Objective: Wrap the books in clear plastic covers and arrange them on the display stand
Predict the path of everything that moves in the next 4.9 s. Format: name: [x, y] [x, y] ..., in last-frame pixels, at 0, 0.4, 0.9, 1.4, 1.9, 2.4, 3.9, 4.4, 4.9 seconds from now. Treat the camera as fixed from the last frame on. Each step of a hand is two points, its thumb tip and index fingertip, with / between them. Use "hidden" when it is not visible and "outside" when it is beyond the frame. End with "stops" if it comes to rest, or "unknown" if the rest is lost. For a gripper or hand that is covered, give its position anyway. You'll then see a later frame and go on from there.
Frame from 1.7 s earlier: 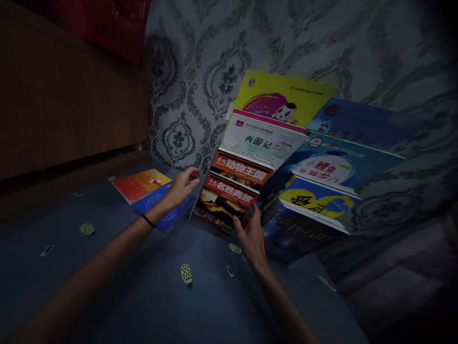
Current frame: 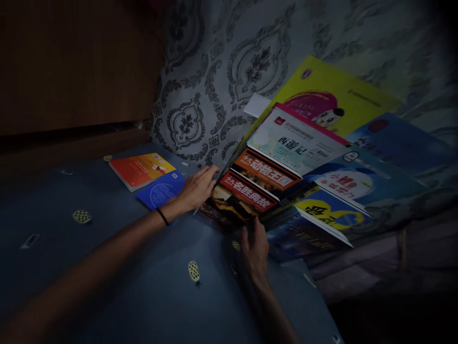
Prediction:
blue booklet with white lettering: [162, 193] [162, 193] [171, 194] [168, 230] [180, 265] [190, 287] [208, 291] [202, 302] [195, 297]
left hand: [213, 180]/[221, 175] [188, 176]/[194, 172] [163, 204]/[165, 190] [164, 283]/[158, 246] [177, 278]/[179, 264] [171, 245]/[176, 241] [146, 303]/[164, 295] [151, 302]/[165, 294] [176, 277]/[176, 273]
right hand: [244, 226]/[251, 212] [247, 236]/[256, 220] [191, 247]/[187, 230] [183, 258]/[180, 237] [204, 286]/[195, 267] [223, 292]/[211, 275] [172, 289]/[152, 281] [181, 266]/[166, 249] [193, 244]/[180, 232]

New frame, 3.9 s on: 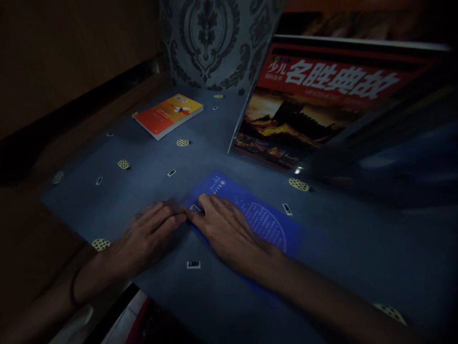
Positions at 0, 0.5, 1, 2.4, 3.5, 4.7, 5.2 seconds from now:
blue booklet with white lettering: [247, 227] [244, 239] [242, 238] [265, 250] [252, 287] [250, 282] outside
left hand: [171, 225]/[187, 222] [176, 225]/[190, 222] [198, 209]/[203, 207] [285, 242]/[297, 230] [243, 328]/[261, 301] [213, 246]/[232, 244] [260, 208]/[260, 194]
right hand: [200, 219]/[182, 212] [211, 203]/[195, 188] [225, 182]/[210, 173] [322, 240]/[290, 228] [290, 336]/[251, 306] [254, 316]/[243, 257] [372, 287]/[359, 222]

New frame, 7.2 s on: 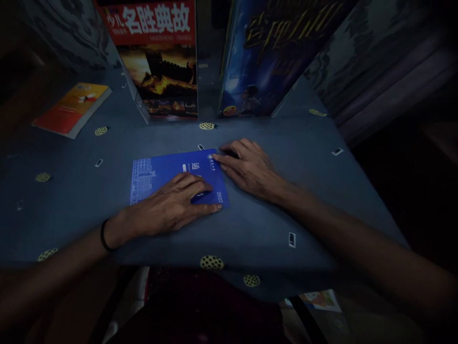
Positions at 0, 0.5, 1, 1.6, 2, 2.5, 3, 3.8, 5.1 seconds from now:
blue booklet with white lettering: [177, 182] [174, 183] [174, 184] [175, 185] [178, 195] [181, 151] [146, 89] [146, 106] [146, 100]
left hand: [200, 210]/[224, 208] [142, 226]/[159, 212] [125, 210]/[137, 190] [178, 174]/[165, 158] [181, 154]/[172, 160] [142, 112]/[149, 128] [103, 86]/[112, 99] [118, 105]/[122, 110] [149, 121]/[143, 136]
right hand: [220, 167]/[210, 159] [207, 204]/[202, 176] [207, 201]/[198, 176] [207, 203]/[200, 177] [211, 188]/[215, 139] [199, 167]/[208, 182] [183, 92]/[193, 113] [175, 118]/[180, 130] [180, 117]/[170, 117]

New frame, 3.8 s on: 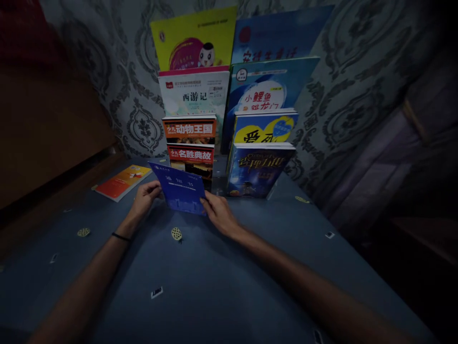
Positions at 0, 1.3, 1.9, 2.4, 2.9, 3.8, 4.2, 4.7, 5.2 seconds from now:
blue booklet with white lettering: [182, 190] [184, 188] [182, 190] [187, 186] [193, 160] [193, 172] stops
left hand: [166, 188]/[165, 189] [182, 199]/[175, 207] [175, 197]/[171, 199] [173, 191]/[173, 190] [175, 168]/[175, 167] [175, 174]/[171, 163] [172, 167]/[172, 162] [169, 163]/[169, 165] [171, 164]/[173, 168]
right hand: [199, 199]/[202, 207] [204, 200]/[197, 199] [204, 202]/[195, 200] [209, 195]/[203, 200] [217, 166]/[212, 170] [212, 176]/[210, 174] [210, 173]/[210, 174] [209, 168]/[208, 169] [209, 169]/[211, 174]

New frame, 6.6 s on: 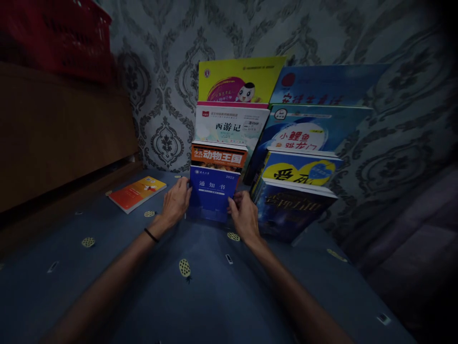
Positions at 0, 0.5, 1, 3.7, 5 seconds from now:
left hand: [190, 188]/[191, 185] [191, 190]/[189, 170] [191, 190]/[192, 165] [180, 178]/[189, 163] [189, 180]/[191, 180]
right hand: [229, 198]/[233, 198] [231, 196]/[234, 195] [231, 197]/[233, 194] [226, 223]/[214, 204] [224, 201]/[236, 189]

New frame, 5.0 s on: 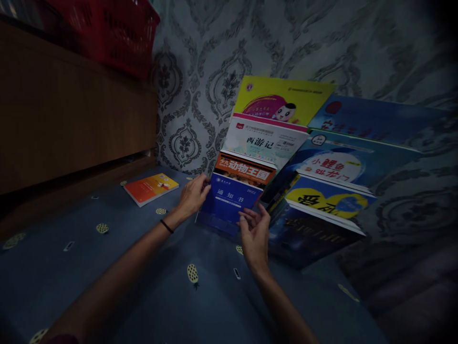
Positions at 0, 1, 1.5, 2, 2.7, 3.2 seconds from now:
blue booklet with white lettering: [228, 205] [215, 199] [213, 197] [214, 197] [217, 201] [217, 201]
left hand: [209, 187]/[210, 186] [205, 191]/[212, 176] [203, 190]/[214, 175] [203, 189]/[215, 175] [153, 182]/[153, 181] unknown
right hand: [242, 215]/[255, 204] [218, 195]/[223, 173] [216, 193]/[221, 172] [218, 194]/[222, 173] [220, 195]/[221, 175] [216, 206]/[211, 191]

